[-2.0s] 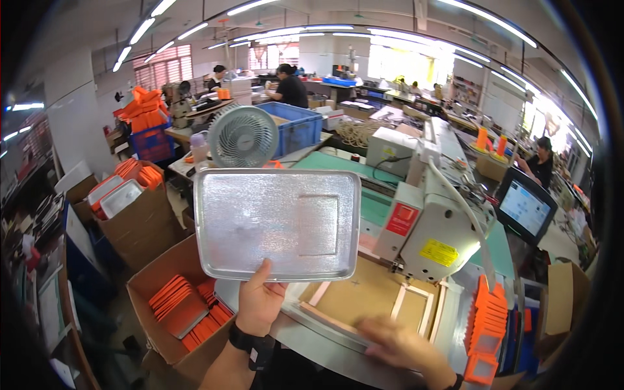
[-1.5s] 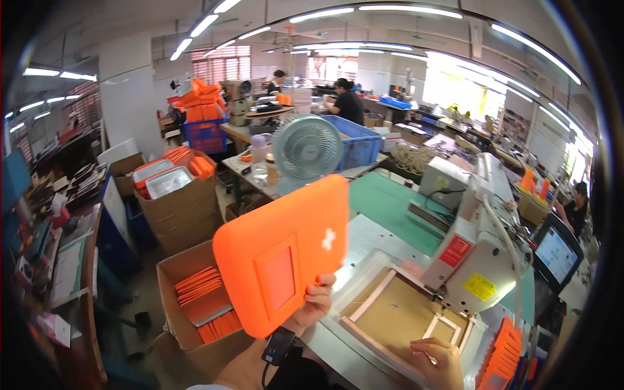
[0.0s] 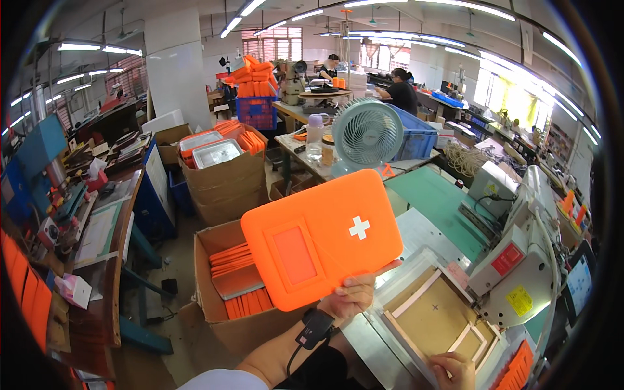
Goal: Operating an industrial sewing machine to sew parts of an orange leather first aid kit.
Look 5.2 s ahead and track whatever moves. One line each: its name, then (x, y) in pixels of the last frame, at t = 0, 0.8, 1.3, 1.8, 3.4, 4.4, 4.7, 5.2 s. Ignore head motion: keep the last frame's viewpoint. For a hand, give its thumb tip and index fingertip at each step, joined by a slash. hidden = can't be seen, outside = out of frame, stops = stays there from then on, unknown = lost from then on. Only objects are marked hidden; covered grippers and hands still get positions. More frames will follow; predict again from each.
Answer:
orange rectangular window frame piece: hidden hidden hidden hidden hidden hidden outside (489, 347)
left hand: (352, 267)/(383, 266) (353, 267)/(386, 264) (354, 266)/(387, 263) (354, 265)/(387, 260) (348, 277)/(367, 255) (431, 380)/(458, 358) (418, 339)/(442, 315) (432, 356)/(459, 341)
right hand: (437, 365)/(433, 359) (436, 365)/(433, 360) (437, 364)/(433, 359) (438, 364)/(434, 359) outside unknown

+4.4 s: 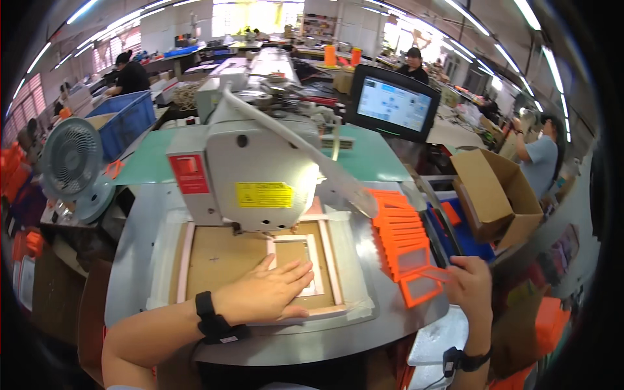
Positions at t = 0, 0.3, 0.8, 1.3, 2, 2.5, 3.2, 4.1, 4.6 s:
orange rectangular window frame piece: (423, 286) (409, 266) (309, 251) (287, 237) (299, 233) (316, 231) (320, 233) (293, 264) (287, 266)
left hand: (300, 312)/(304, 272) (244, 294)/(242, 255) (276, 293)/(285, 259) (243, 292)/(249, 260) (250, 293)/(255, 284) (295, 285)/(286, 281) (272, 284)/(269, 285) (248, 283)/(265, 265) (254, 286)/(272, 264)
right hand: (449, 278)/(450, 270) (428, 271)/(429, 266) (343, 264)/(338, 257) (321, 256)/(312, 244) (320, 248)/(321, 246) (331, 236)/(327, 229) (324, 234)/(321, 226) (296, 295)/(286, 264) (309, 291)/(299, 255)

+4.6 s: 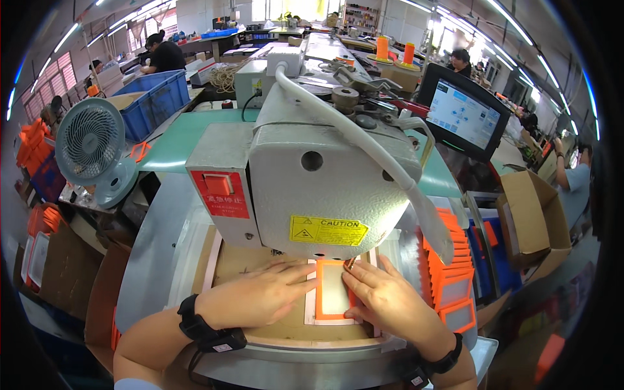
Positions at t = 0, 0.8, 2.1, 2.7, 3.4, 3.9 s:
orange first aid kit shell with white cross and silver lining: (483, 358) (483, 358) (483, 358) (483, 358) (523, 360) (534, 289)
left hand: (291, 304)/(316, 282) (295, 313)/(321, 294) (294, 324)/(322, 315) (272, 311)/(303, 308) (282, 308)/(308, 306) (269, 294)/(290, 290)
right hand: (350, 314)/(347, 275) (363, 285)/(356, 266) (354, 305)/(357, 265) outside/(445, 386) outside unknown

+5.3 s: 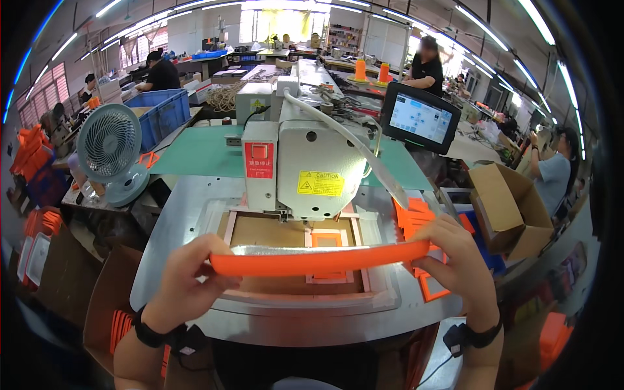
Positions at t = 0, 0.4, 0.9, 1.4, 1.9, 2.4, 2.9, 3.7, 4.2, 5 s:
orange first aid kit shell with white cross and silver lining: (320, 258) (298, 259) (291, 248) (291, 252) (290, 252) (297, 253) (300, 250) (307, 251) (309, 252) (296, 255)
left hand: (238, 276)/(232, 268) (224, 277)/(218, 267) (225, 285)/(224, 273) (230, 294)/(235, 288) (237, 297)/(237, 293) (262, 283)/(285, 243) (268, 296)/(283, 254) (265, 311)/(273, 257) (267, 311)/(273, 255) (284, 305)/(307, 265)
right hand: (413, 266)/(416, 246) (388, 278)/(387, 260) (371, 281)/(366, 269) (365, 288)/(358, 281) (357, 304)/(354, 285) (353, 306)/(353, 283) (350, 308)/(352, 284) (357, 258)/(353, 257) (354, 283)/(356, 268) (360, 283)/(357, 241)

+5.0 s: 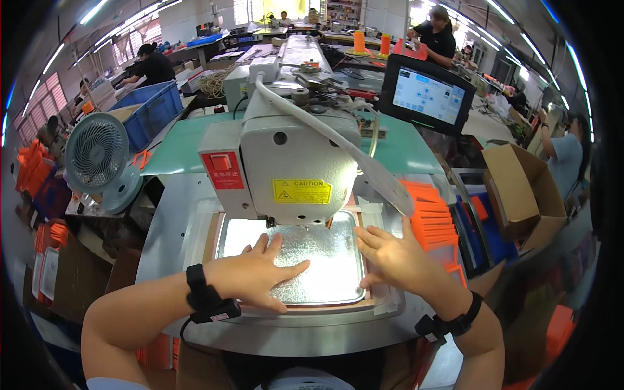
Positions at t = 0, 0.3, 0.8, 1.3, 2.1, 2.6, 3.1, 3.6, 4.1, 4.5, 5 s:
orange first aid kit shell with white cross and silver lining: (292, 260) (290, 265) (292, 264) (287, 265) (271, 261) (266, 250) (273, 240) (292, 243) (300, 242) (300, 238) (290, 258)
left hand: (283, 310)/(307, 266) (284, 315)/(307, 268) (285, 314)/(309, 268) (283, 313)/(305, 268) (265, 313)/(289, 270) (254, 297)/(280, 255) (253, 270)/(274, 233) (271, 258)/(271, 235) (284, 259)/(278, 238) (289, 265)/(279, 237) (230, 261)/(221, 230)
right hand: (363, 284)/(361, 239) (365, 291)/(363, 243) (368, 291)/(366, 244) (363, 292)/(362, 243) (345, 296)/(345, 244) (334, 282)/(340, 243) (327, 251)/(328, 222) (348, 244)/(341, 192) (357, 247)/(351, 197) (358, 240)/(347, 211) (358, 276)/(367, 257)

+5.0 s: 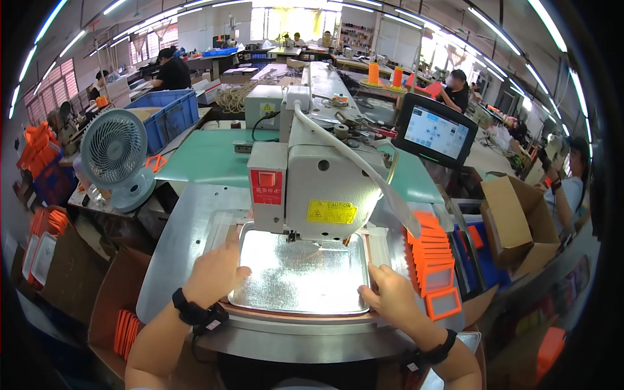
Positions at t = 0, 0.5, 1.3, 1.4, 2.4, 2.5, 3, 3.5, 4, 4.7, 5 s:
orange rectangular window frame piece: hidden hidden hidden hidden hidden hidden hidden hidden (193, 310) (206, 332) (207, 329)
orange first aid kit shell with white cross and silver lining: (301, 272) (278, 274) (164, 261) (166, 259) (215, 253) (218, 249) (159, 238) (159, 242) (161, 333) (172, 338) (173, 337)
left hand: (243, 271)/(236, 240) (215, 267)/(211, 237) (167, 316)/(167, 294) (167, 313)/(168, 290) (213, 290)/(193, 261) (218, 286)/(196, 259) (168, 284)/(154, 265) (164, 279)/(165, 269) (124, 300)/(128, 303) (135, 310)/(137, 324) (134, 306)/(137, 319)
right hand: (362, 292)/(371, 276) (343, 280)/(349, 277) (316, 306)/(314, 303) (321, 298)/(321, 295) (353, 251)/(353, 253) (353, 245)/(352, 248) (268, 345)/(253, 330) (270, 337)/(260, 331) (266, 328)/(248, 310) (262, 350)/(244, 319) (263, 349)/(245, 316)

